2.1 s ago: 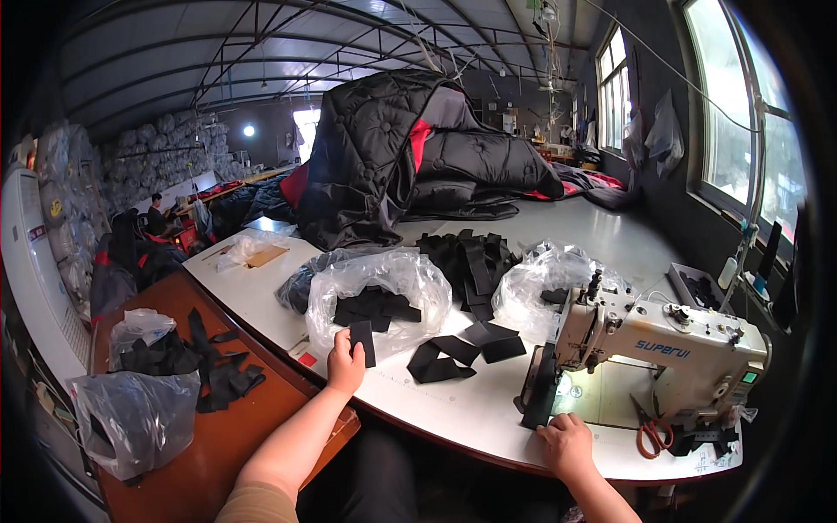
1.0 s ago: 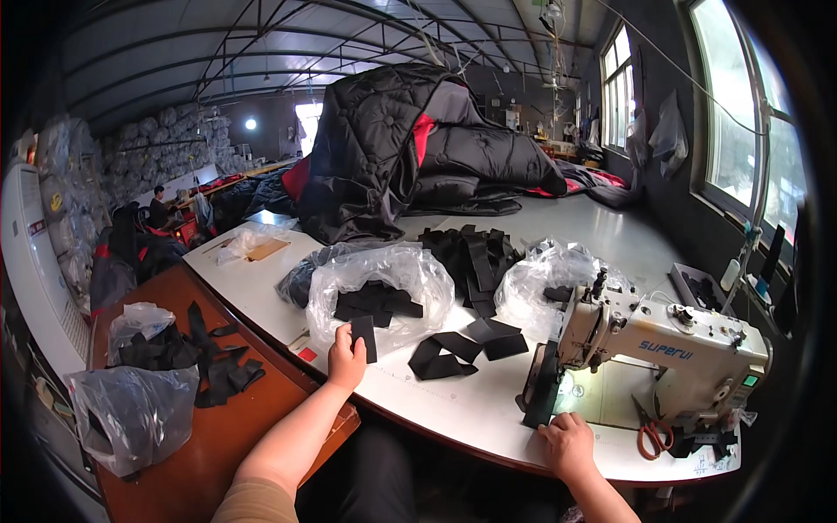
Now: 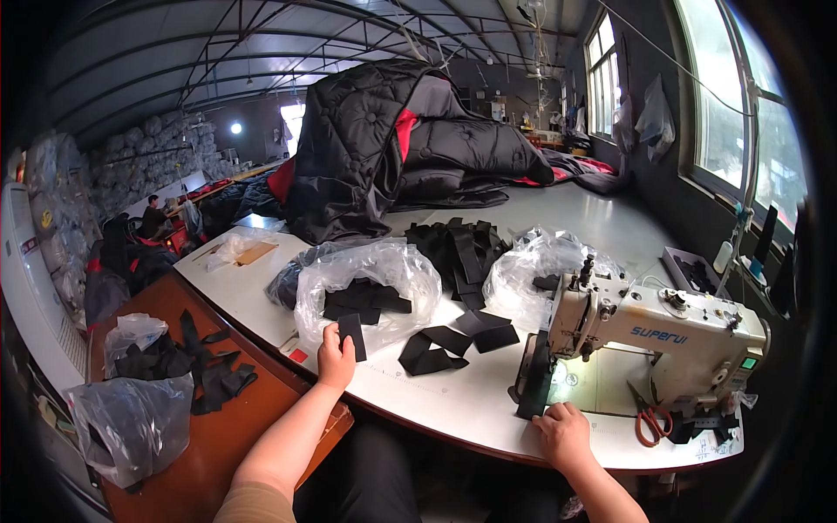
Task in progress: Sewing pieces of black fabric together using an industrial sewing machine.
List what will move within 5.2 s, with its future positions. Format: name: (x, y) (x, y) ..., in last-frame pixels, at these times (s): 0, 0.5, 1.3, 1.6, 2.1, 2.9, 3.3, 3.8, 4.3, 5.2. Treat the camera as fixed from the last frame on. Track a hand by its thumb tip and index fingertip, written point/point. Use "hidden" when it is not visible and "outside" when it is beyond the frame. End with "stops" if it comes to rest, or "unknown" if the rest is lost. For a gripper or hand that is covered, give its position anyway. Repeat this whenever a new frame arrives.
small black fabric rectangle: (352, 336) (348, 331) (359, 312) (402, 309) (395, 339) (468, 423) (490, 389) (412, 410) (375, 430) (388, 436)
left hand: (349, 338)/(339, 326) (345, 334)/(330, 318) (360, 319)/(335, 287) (391, 341)/(390, 289) (387, 347)/(389, 321) (473, 408)/(488, 399) (495, 388)/(511, 378) (406, 405)/(425, 401) (371, 426)/(392, 423) (385, 432)/(406, 430)
right hand: (543, 427)/(536, 422) (543, 428)/(536, 422) (548, 424)/(539, 422) (552, 424)/(546, 422) (554, 423)/(545, 414) (539, 431)/(535, 425) (538, 432)/(534, 426) (552, 428)/(549, 425) (555, 417)/(554, 418) (563, 421)/(546, 412)

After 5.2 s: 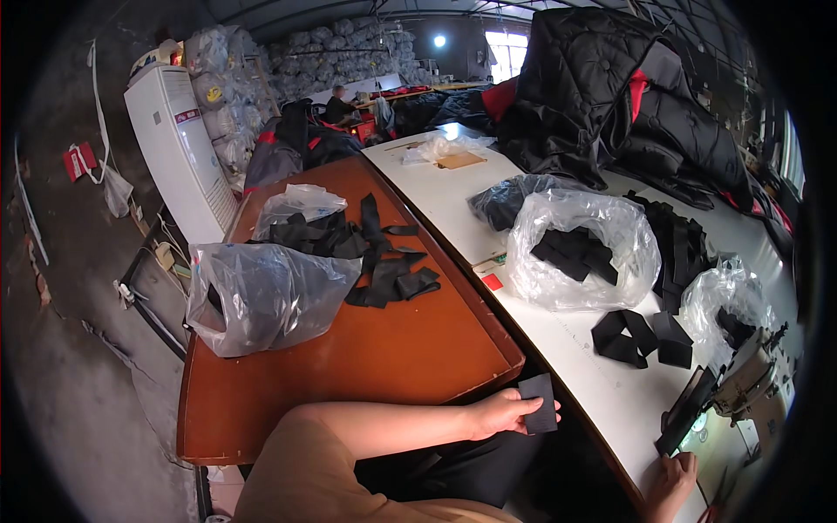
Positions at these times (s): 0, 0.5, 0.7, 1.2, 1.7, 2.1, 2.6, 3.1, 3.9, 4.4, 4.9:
small black fabric rectangle: (539, 403) (539, 404) (540, 405) (540, 404) (540, 404) (540, 404) (540, 403) (540, 403) (522, 404) (571, 415) (635, 465)
right hand: (669, 471)/(665, 454) (669, 471)/(665, 455) (668, 471)/(665, 455) (668, 471)/(665, 455) (669, 471)/(665, 453) (669, 472)/(665, 453) (669, 471)/(664, 454) (668, 471)/(665, 454) (654, 472)/(653, 467) (648, 471)/(652, 460) (650, 468)/(653, 459)

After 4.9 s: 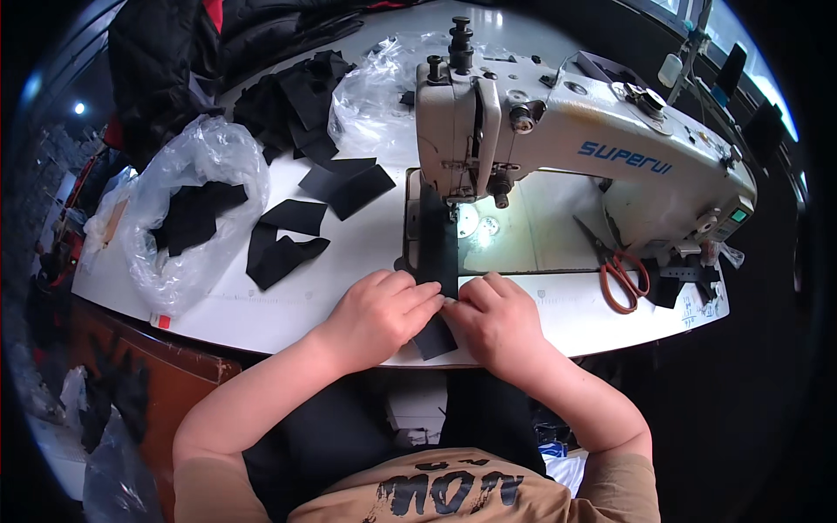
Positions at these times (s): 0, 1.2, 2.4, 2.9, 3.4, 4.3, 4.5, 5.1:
small black fabric rectangle: (432, 335) (435, 318) (446, 272) (443, 272) (442, 276) (444, 273) stops
long black fabric strip: (438, 243) (438, 243) (440, 225) stops
left hand: (414, 317)/(435, 299) (416, 301)/(436, 284) (437, 290)/(444, 262) (443, 291)/(443, 258) (441, 291)/(443, 258) (436, 281)/(447, 256) (433, 278)/(446, 256) (444, 289)/(447, 255)
right hand: (460, 315)/(451, 307) (483, 306)/(461, 290) (472, 310)/(463, 300) (473, 312)/(456, 296) (487, 310)/(470, 296) (473, 310)/(461, 292) (470, 305)/(470, 296) (468, 301)/(465, 286)

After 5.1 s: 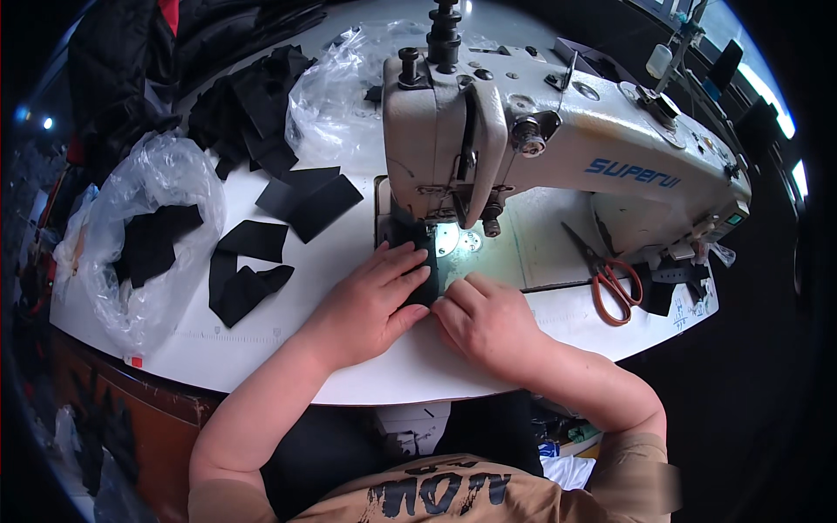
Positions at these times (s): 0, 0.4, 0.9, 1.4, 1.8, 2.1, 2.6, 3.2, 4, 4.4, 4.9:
small black fabric rectangle: (425, 290) (423, 291) (423, 292) (423, 291) (423, 298) (424, 295) (423, 297) (425, 293) (422, 247) (416, 235) (414, 228)
long black fabric strip: (415, 238) (414, 238) (413, 239) (413, 238) (413, 246) (415, 245) (414, 246) (414, 252) (406, 214) (402, 209) (398, 200)
right hand: (449, 322)/(445, 308) (450, 326)/(446, 310) (451, 325)/(448, 312) (451, 325)/(448, 315) (475, 340)/(454, 316) (468, 348)/(446, 318) (464, 346)/(441, 312) (460, 336)/(439, 310) (460, 283)/(437, 255) (464, 281)/(439, 251) (466, 278)/(443, 252)

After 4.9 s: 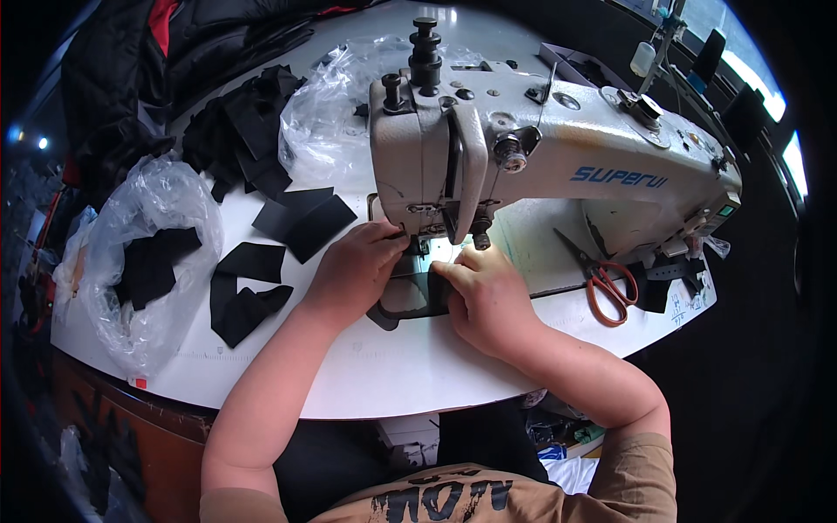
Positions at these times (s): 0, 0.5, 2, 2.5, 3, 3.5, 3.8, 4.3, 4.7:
long black fabric strip: (392, 218) (397, 240) hidden hidden hidden hidden hidden hidden hidden
folded black fabric band: (305, 221) (243, 227) (301, 262) (305, 272) (304, 266) (303, 267) (303, 265) (301, 261) (305, 250)
left hand: (395, 258)/(404, 243) (321, 221)/(313, 202) (375, 291)/(384, 269) (399, 298)/(406, 272) (395, 284)/(409, 268) (397, 293)/(415, 278) (395, 293)/(412, 277) (393, 293)/(409, 277) (385, 279)/(399, 261)
right hand: (463, 291)/(439, 267) (460, 292)/(439, 273) (459, 283)/(444, 273) (461, 303)/(441, 292) (457, 313)/(434, 289) (461, 313)/(440, 292) (460, 310)/(435, 286) (458, 311)/(432, 285) (463, 301)/(432, 270)

